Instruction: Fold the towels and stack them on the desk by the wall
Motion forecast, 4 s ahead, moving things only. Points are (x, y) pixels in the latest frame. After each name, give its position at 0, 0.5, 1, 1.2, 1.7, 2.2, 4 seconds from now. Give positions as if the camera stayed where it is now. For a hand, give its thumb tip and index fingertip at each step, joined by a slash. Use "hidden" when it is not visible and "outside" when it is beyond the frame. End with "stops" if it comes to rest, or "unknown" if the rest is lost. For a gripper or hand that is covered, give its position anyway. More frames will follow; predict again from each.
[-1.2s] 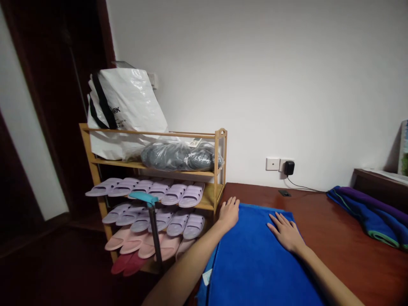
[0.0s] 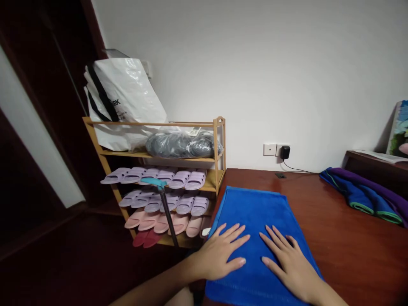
folded blue towel: (258, 239) (257, 227) (252, 201) (251, 194) (249, 186) (250, 189) (250, 189)
purple towel: (374, 185) (374, 185) (374, 185) (374, 185) (374, 185) (374, 185) (302, 211)
left hand: (243, 268)/(252, 240) (242, 256)/(249, 228) (241, 220)/(245, 205) (241, 210)/(244, 197) (241, 200)/(243, 190) (239, 195)/(241, 189) (234, 193)/(237, 190)
right hand: (265, 262)/(260, 235) (264, 255)/(259, 230) (257, 219)/(254, 205) (255, 208)/(253, 197) (253, 199)/(252, 190) (304, 204)/(303, 197) (311, 244)/(307, 234)

